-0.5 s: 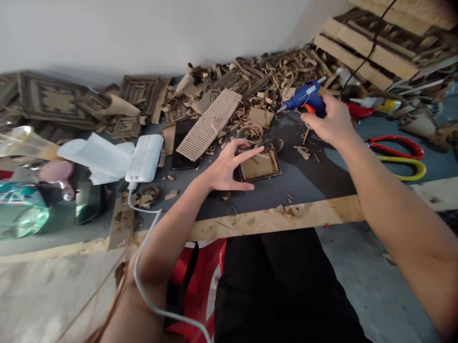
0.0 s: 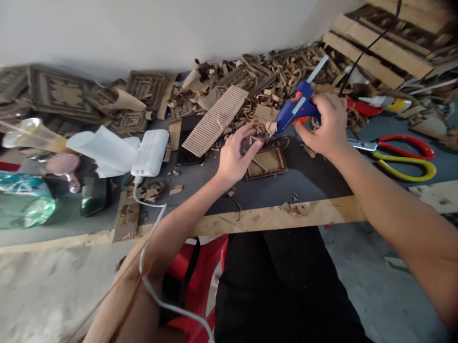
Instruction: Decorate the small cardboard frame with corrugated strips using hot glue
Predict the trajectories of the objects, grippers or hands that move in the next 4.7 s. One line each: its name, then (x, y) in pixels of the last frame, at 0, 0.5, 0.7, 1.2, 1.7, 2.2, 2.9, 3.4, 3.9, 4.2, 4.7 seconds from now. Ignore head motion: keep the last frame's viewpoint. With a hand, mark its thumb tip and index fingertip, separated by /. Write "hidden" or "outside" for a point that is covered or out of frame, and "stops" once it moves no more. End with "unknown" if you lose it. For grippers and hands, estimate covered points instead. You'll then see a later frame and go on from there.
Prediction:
small cardboard frame: (266, 163) (266, 163) (266, 163) (266, 163) (266, 163) (265, 155) (267, 152) (268, 154) stops
blue hot glue gun: (296, 108) (295, 108) (313, 96) (313, 104) (300, 115) (299, 116) (298, 114) (298, 117) (297, 123) stops
left hand: (259, 139)/(254, 120) (248, 121)/(251, 121) (229, 124)/(230, 107) (257, 176)/(256, 148) (256, 175)/(252, 164) (254, 167)/(250, 167) (253, 165)/(232, 122) (257, 175)/(253, 137) (257, 177)/(253, 142) stops
right hand: (291, 123)/(299, 103) (294, 122)/(305, 98) (305, 112)/(319, 87) (310, 113)/(317, 83) (300, 117)/(300, 102) (301, 116)/(302, 102) (304, 115)/(301, 103) (303, 113)/(297, 106) (303, 112)/(292, 110) (307, 112)/(296, 110) (308, 111)/(300, 109)

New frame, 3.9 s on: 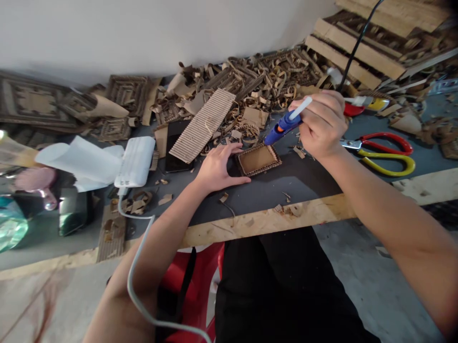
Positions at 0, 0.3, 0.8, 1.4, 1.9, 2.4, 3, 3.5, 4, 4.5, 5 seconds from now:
blue hot glue gun: (284, 126) (286, 126) (287, 125) (293, 120) (289, 116) (274, 122) (271, 125) (264, 132) (266, 131) (279, 121) (307, 97)
right hand: (290, 115)/(279, 113) (293, 115)/(283, 113) (295, 114)/(287, 112) (300, 116)/(294, 106) (285, 124)/(292, 103) (276, 126)/(276, 110) (276, 127)/(272, 114) (276, 128)/(267, 119) (276, 127)/(268, 119) (288, 118)/(284, 101) (301, 107)/(315, 86)

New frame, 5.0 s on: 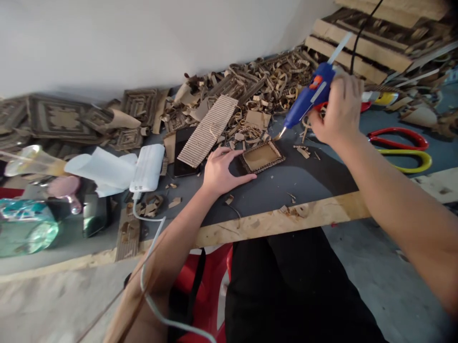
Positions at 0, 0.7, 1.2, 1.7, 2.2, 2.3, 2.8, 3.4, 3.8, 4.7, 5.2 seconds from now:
small cardboard frame: (262, 157) (265, 161) (264, 162) (264, 163) (265, 164) (265, 164) (268, 166) stops
blue hot glue gun: (309, 97) (294, 115) (290, 119) (291, 121) (286, 127) (283, 128) (311, 99) (297, 116) (308, 110) stops
thin corrugated cardboard strip: hidden hidden hidden hidden hidden hidden hidden (229, 158) (261, 153) stops
left hand: (255, 176)/(243, 152) (255, 181)/(244, 156) (254, 182)/(244, 157) (253, 181)/(245, 156) (253, 182)/(245, 157) (253, 182)/(246, 157) (256, 187)/(250, 155) (231, 158)/(228, 155) (253, 156)/(254, 158) (261, 172)/(251, 145) (254, 161)/(253, 152)
right hand: (304, 108)/(317, 86) (297, 117)/(294, 108) (296, 117)/(291, 114) (300, 117)/(293, 114) (292, 123)/(283, 113) (290, 124)/(280, 115) (303, 112)/(322, 74) (294, 117)/(290, 108) (270, 152)/(270, 146) (270, 149)/(273, 153) (265, 153)/(259, 150)

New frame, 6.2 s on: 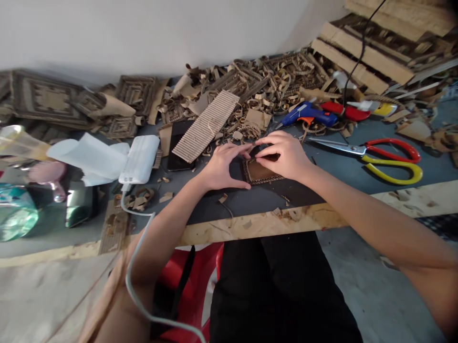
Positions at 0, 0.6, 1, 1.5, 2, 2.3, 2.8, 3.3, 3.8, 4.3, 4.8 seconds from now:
left hand: (251, 187)/(253, 146) (252, 190)/(255, 149) (254, 189)/(254, 147) (254, 190)/(254, 152) (256, 182)/(250, 162) (254, 182)/(251, 163) (255, 183)/(254, 151) (254, 181)/(254, 151) (254, 182)/(254, 146) (255, 182)/(253, 147) (254, 177)/(257, 158)
right hand: (257, 157)/(254, 158) (258, 158)/(258, 162) (256, 159)/(257, 163) (256, 158)/(256, 163) (255, 158)/(255, 162) (255, 158)/(254, 162) (275, 157)/(280, 162) (277, 157)/(275, 159) (273, 150)/(271, 152) (277, 139)/(269, 141) (273, 150)/(274, 154)

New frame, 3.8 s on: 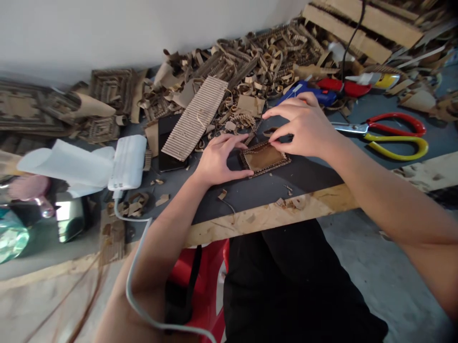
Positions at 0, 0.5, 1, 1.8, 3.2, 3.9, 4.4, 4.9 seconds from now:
left hand: (253, 174)/(249, 135) (254, 173)/(248, 137) (253, 169)/(254, 148) (253, 170)/(254, 144) (253, 169)/(257, 147) (254, 169)/(254, 147) (254, 168)/(253, 147) (246, 151)/(245, 144)
right hand: (270, 138)/(268, 140) (274, 125)/(265, 128) (270, 137)/(272, 142) (260, 140)/(259, 141) (265, 142)/(265, 145) (263, 143)/(256, 137) (263, 141)/(260, 142) (261, 137)/(252, 131)

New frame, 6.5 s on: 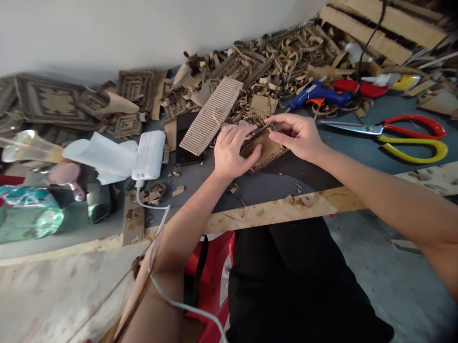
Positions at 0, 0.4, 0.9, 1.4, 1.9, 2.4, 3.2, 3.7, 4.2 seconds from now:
small cardboard frame: (264, 148) (262, 148) (266, 155) (265, 151) (266, 159) (250, 130) (254, 139) (254, 135) (268, 151)
thin corrugated cardboard strip: (256, 135) (250, 137) (253, 152) (251, 151) (253, 159) (237, 137) (240, 142) (241, 141) (257, 156)
left hand: (258, 143)/(254, 127) (250, 140)/(250, 134) (256, 141)/(261, 135) (257, 139)/(254, 139) (260, 143)/(256, 143) (230, 129)/(229, 133) (239, 127)/(235, 135) (243, 131)/(237, 126) (259, 142)/(255, 126)
right hand: (269, 136)/(263, 122) (272, 137)/(260, 124) (276, 134)/(270, 126) (290, 127)/(282, 108) (269, 152)/(260, 139) (277, 144)/(274, 112) (292, 119)/(288, 135) (272, 142)/(258, 127) (266, 140)/(261, 134)

